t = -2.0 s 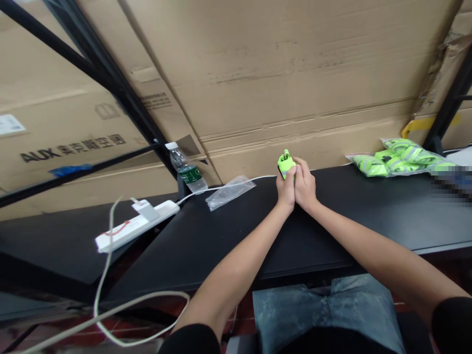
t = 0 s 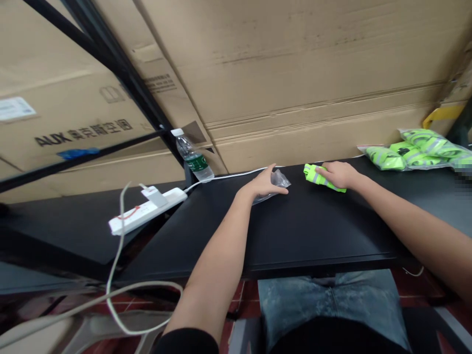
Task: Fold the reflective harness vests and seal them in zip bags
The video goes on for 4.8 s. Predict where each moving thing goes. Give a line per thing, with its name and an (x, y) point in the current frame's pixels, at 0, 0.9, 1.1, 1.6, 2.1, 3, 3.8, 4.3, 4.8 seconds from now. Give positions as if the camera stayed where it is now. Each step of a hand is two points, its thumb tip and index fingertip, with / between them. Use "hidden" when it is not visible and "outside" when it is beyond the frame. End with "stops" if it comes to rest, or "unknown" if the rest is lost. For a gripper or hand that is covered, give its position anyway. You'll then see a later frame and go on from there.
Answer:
neon green reflective harness vest: (323, 178) (325, 197) (321, 193) (314, 192) (308, 186) (276, 190) (302, 198) (310, 190) (308, 182)
clear plastic zip bag: (271, 185) (294, 195) (294, 194) (291, 194) (288, 193) (282, 192) (301, 198) (308, 189) (306, 180)
left hand: (285, 192)/(276, 164) (317, 208)/(320, 171) (317, 204)/(318, 175) (329, 206)/(322, 185) (325, 194)/(317, 182) (316, 195)/(314, 169) (289, 153)/(312, 151) (305, 160)/(304, 160) (300, 154)/(290, 146)
right hand: (315, 169)/(324, 177) (312, 185)/(321, 188) (312, 179)/(316, 179) (319, 169)/(318, 168) (309, 174)/(312, 178) (314, 189)/(312, 193) (311, 167)/(306, 157) (316, 157)/(322, 159) (325, 151)/(331, 147)

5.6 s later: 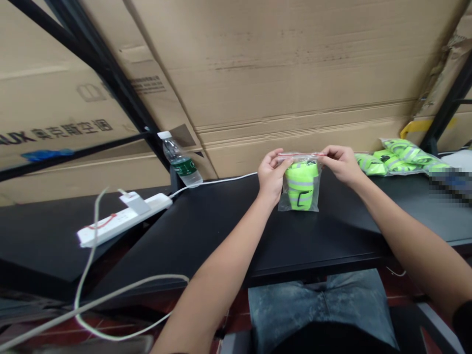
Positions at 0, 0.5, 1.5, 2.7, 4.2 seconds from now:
neon green reflective harness vest: (301, 185) (306, 186) (311, 184) (309, 186) (309, 193)
clear plastic zip bag: (299, 183) (304, 184) (311, 182) (309, 184) (309, 191)
left hand: (294, 159)/(283, 152) (299, 160)/(288, 153) (293, 159)/(294, 163) (296, 159)/(297, 162) (312, 166)/(311, 164)
right hand: (316, 159)/(321, 162) (317, 158)/(322, 163) (318, 155)/(320, 157) (314, 158)/(317, 161) (309, 164)/(310, 166)

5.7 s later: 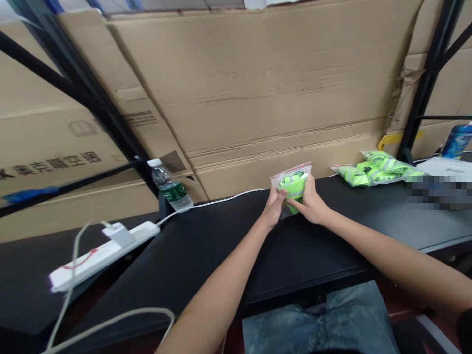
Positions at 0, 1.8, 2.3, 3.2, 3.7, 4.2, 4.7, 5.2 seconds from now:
neon green reflective harness vest: (294, 189) hidden (334, 170) (282, 194) (282, 203) (284, 203) (290, 191) (289, 195)
clear plastic zip bag: (293, 188) hidden (330, 167) (276, 189) (280, 196) (284, 195) (286, 182) (282, 188)
left hand: (291, 185)/(287, 183) (285, 219)/(287, 211) (289, 188)/(292, 194) (294, 205)/(283, 196) (283, 212)/(284, 197) (287, 212)/(286, 199) (280, 203)/(276, 186) (283, 194)/(278, 193)

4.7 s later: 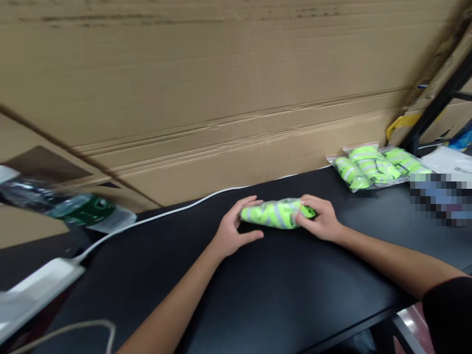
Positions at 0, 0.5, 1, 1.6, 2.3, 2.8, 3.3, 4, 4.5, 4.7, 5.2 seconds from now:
neon green reflective harness vest: (279, 213) (277, 217) (279, 215) (274, 216) (278, 222) (284, 222) (304, 208) (282, 215) (286, 224) (290, 224) (291, 228)
clear plastic zip bag: (274, 213) (271, 218) (270, 216) (266, 218) (270, 224) (278, 224) (246, 221) (161, 243) stops
left hand: (265, 233)/(258, 199) (269, 220)/(261, 210) (266, 216)/(260, 207) (276, 219)/(256, 208) (281, 225)/(260, 212) (270, 214)/(264, 213) (230, 202)/(229, 215) (248, 224)/(240, 203) (277, 241)/(276, 219) (278, 246)/(278, 225) (280, 251)/(278, 231)
right hand: (293, 216)/(293, 213) (289, 223)/(285, 205) (292, 215)/(288, 207) (287, 219)/(283, 211) (287, 227)/(285, 214) (290, 228)/(295, 217) (305, 208)/(311, 196) (300, 217)/(291, 217) (295, 213)/(293, 199) (301, 198)/(304, 183) (308, 206)/(308, 202)

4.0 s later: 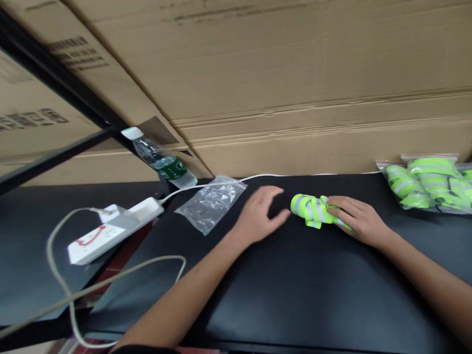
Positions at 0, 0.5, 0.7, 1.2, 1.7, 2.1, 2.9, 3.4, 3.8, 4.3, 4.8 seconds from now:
neon green reflective harness vest: (316, 210) (318, 220) (322, 222) (324, 226) (319, 231) (307, 248) (317, 259) (321, 250) (313, 254) (310, 249) (312, 257)
left hand: (283, 209)/(279, 188) (306, 234)/(309, 213) (307, 238)/(311, 219) (309, 244)/(310, 224) (301, 253)/(314, 250) (292, 287)/(298, 265) (301, 299)/(302, 252) (292, 270)/(299, 252) (290, 307)/(299, 297) (286, 273)/(287, 241) (298, 338)/(292, 288)
right hand: (335, 217)/(325, 215) (330, 213)/(330, 197) (339, 199)/(344, 185) (347, 209)/(347, 205) (346, 215)/(337, 210) (336, 295)/(324, 275) (347, 254)/(350, 259) (359, 238)/(351, 235) (365, 249)/(374, 230) (315, 270)/(317, 263) (350, 291)/(339, 298)

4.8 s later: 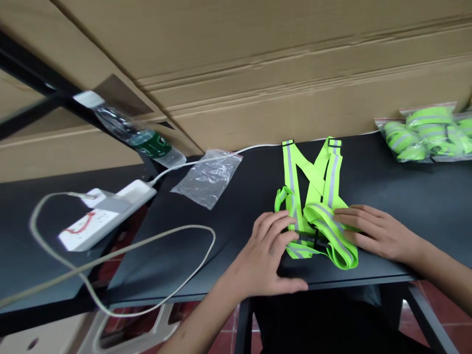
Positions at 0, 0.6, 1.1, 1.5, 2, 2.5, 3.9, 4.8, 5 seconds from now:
left hand: (309, 275)/(300, 238) (311, 235)/(318, 234) (281, 249)/(289, 238) (262, 235)/(277, 228) (317, 262)/(307, 225) (321, 255)/(315, 225) (315, 258)/(319, 233) (323, 278)/(307, 248) (311, 253)/(300, 236)
right hand: (353, 234)/(343, 241) (334, 232)/(333, 201) (421, 243)/(416, 207) (394, 245)/(407, 230) (369, 251)/(367, 231) (368, 255)/(360, 239) (336, 251)/(330, 244) (351, 259)/(343, 236) (344, 243)/(336, 226)

